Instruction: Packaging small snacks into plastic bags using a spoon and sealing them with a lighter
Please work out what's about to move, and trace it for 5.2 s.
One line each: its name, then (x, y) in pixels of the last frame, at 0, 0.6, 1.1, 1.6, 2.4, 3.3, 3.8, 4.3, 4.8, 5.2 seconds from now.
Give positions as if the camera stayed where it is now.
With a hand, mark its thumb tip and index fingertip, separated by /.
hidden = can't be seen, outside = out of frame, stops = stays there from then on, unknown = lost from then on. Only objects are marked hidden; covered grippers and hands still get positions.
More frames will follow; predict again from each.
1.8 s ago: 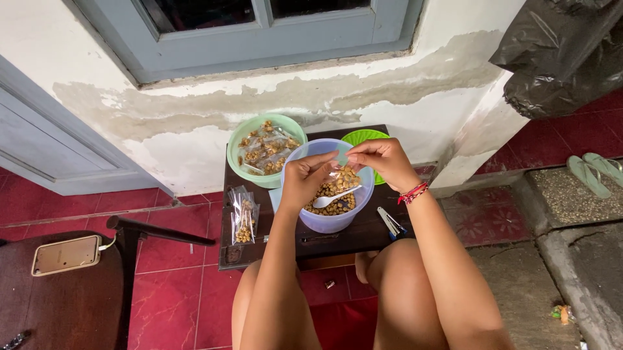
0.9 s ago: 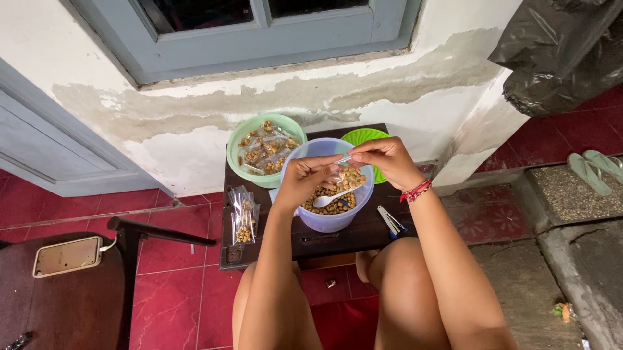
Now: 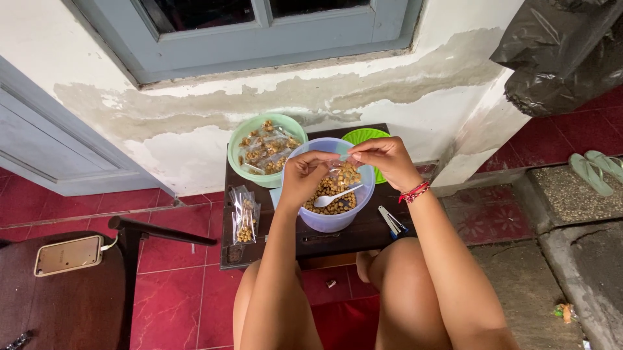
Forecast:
small clear bag of snacks: (346, 171) (345, 169) (343, 167) (344, 169) (344, 173) (344, 164) (334, 162) (329, 161) (324, 160) (337, 162)
small metal and blue stapler: (391, 222) (391, 222) (391, 222) (391, 222) (391, 222) (391, 222) (391, 222) (386, 218) (394, 199) (393, 128)
left hand: (331, 163)/(340, 154) (335, 164)/(338, 154) (333, 162)/(337, 157) (336, 161)/(338, 153) (338, 163)/(340, 161) (335, 157)/(333, 154) (322, 152)/(321, 148) (313, 151)/(314, 147) (308, 154)/(310, 147) (323, 157)/(326, 149)
right hand: (352, 157)/(349, 149) (349, 157)/(347, 149) (348, 158)/(344, 148) (345, 157)/(343, 152) (349, 162)/(348, 155) (354, 153)/(351, 149) (390, 139)/(373, 134) (389, 243)/(396, 230) (402, 215)/(403, 204) (379, 153)/(387, 133)

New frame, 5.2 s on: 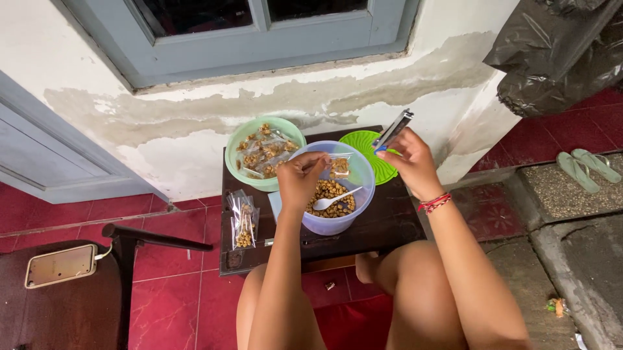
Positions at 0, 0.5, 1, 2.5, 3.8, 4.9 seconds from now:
small clear bag of snacks: (339, 165) (347, 173) (352, 175) (341, 187) (349, 176) (342, 172)
small metal and blue stapler: (393, 130) (354, 146) (362, 146) (346, 153) (361, 143) (362, 147)
left hand: (324, 161)/(327, 153) (333, 163)/(337, 156) (340, 164)/(344, 158) (346, 168)/(345, 157) (341, 157)/(342, 153) (337, 155)/(333, 151)
right hand: (379, 155)/(387, 135) (344, 172)/(348, 151) (350, 170)/(353, 152) (340, 183)/(338, 163) (347, 167)/(352, 150) (351, 171)/(353, 149)

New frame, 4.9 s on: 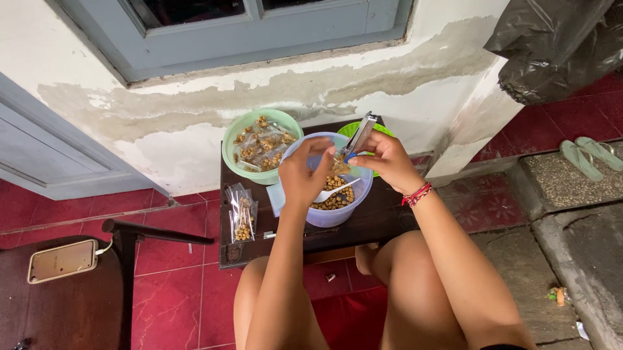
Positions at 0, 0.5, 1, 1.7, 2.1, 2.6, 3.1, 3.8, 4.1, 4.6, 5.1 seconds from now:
small clear bag of snacks: (339, 163) (333, 180) (334, 179) (335, 179) (335, 168) (332, 158) (336, 159) (329, 164) (320, 160) (325, 158) (329, 156)
small metal and blue stapler: (359, 137) (343, 147) (343, 147) (342, 143) (352, 137) (369, 138) (355, 146) (344, 151) (337, 153) (334, 153) (355, 137)
left hand: (333, 146)/(330, 142) (353, 164)/(344, 144) (352, 165)/(342, 144) (349, 160)/(344, 141) (335, 151)/(334, 157) (316, 144)/(323, 155) (319, 147)/(327, 159) (315, 155)/(323, 171) (308, 154)/(316, 173) (306, 157)/(314, 172) (336, 166)/(327, 166)
right hand: (348, 162)/(350, 140) (335, 174)/(336, 160) (335, 174)/(338, 163) (336, 171)/(341, 164) (340, 163)/(345, 147) (358, 151)/(356, 147) (343, 144)/(353, 159) (330, 142)/(346, 166) (324, 143)/(336, 167) (322, 144)/(334, 168) (341, 136)/(351, 156)

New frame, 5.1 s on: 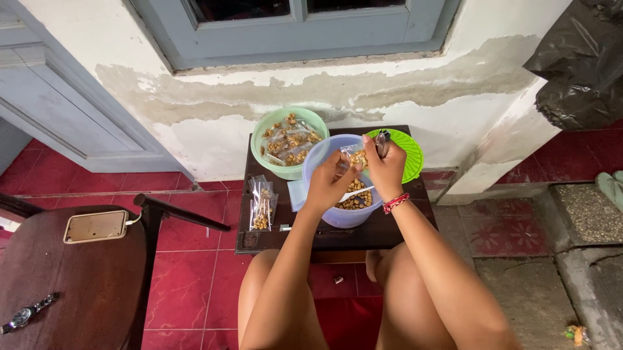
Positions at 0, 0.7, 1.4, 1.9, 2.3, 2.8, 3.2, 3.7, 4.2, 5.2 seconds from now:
small clear bag of snacks: (354, 157) (287, 136) (284, 124) hidden hidden hidden hidden hidden hidden hidden
small metal and blue stapler: (382, 142) (364, 147) (349, 155) (358, 152) (364, 152) (371, 153) (370, 153) (382, 145) (389, 150) (396, 143)
small clear bag of snacks: (261, 208) (261, 208) (261, 208) (261, 208) (261, 208) (258, 214) (258, 212) (288, 188) (355, 173) (359, 170)
left hand: (360, 166)/(351, 167) (288, 141)/(281, 139) (283, 126)/(272, 126) (269, 138)/(262, 131) (244, 187)/(235, 182) (260, 215)/(252, 212) (255, 213)/(251, 212) (291, 188)/(285, 185) (357, 169)/(353, 163) (356, 150)/(357, 144)
right hand: (367, 139)/(375, 160) (352, 147)/(353, 156) (341, 154)/(347, 158) (348, 153)/(356, 155) (353, 152)/(362, 156) (360, 154)/(371, 158) (359, 154)/(370, 160) (370, 140)/(380, 143) (363, 152)/(365, 149) (370, 146)/(373, 144)

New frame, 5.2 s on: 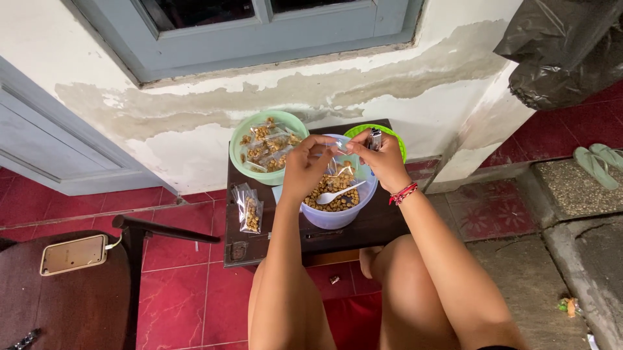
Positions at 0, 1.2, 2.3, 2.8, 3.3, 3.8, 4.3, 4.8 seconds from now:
left hand: (333, 151)/(334, 144) (337, 147)/(341, 140) (339, 154)/(342, 152) (341, 156)/(346, 157) (343, 162)/(345, 156) (339, 164)/(346, 159) (340, 165)/(345, 160) (334, 162)/(339, 158)
right hand: (348, 144)/(351, 142) (357, 145)/(353, 139) (350, 156)/(351, 145) (349, 155)/(350, 149) (349, 156)/(349, 152) stops

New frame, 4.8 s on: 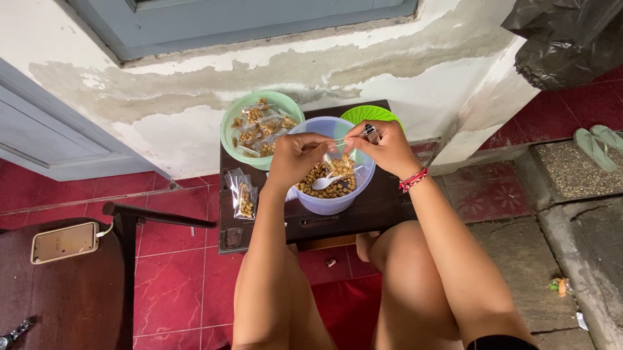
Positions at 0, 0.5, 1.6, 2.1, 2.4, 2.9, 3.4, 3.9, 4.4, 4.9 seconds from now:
small metal and blue stapler: (371, 133) (377, 131) (384, 130) (388, 128) (388, 127) (385, 129) (383, 130) (376, 131) (372, 132) (370, 134)
small clear bag of snacks: (342, 161) (346, 162) (351, 163) (355, 158) (353, 159) (347, 157) (345, 158) stops
left hand: (329, 146)/(335, 142) (334, 147)/(338, 137) (333, 149)/(341, 135) (335, 145)/(344, 133) (337, 146)/(344, 135) (335, 144)/(343, 138) (334, 148)/(339, 135) (336, 147)/(339, 134) (336, 146)/(339, 143) (337, 149)/(341, 149)
right hand: (346, 144)/(343, 139) (346, 141)/(344, 135) (353, 142)/(350, 132) (358, 137)/(354, 128) (359, 139)/(356, 130) (357, 139)/(353, 132) (352, 140)/(351, 133) (350, 142)/(351, 132) (351, 146)/(350, 137) (348, 146)/(347, 139)

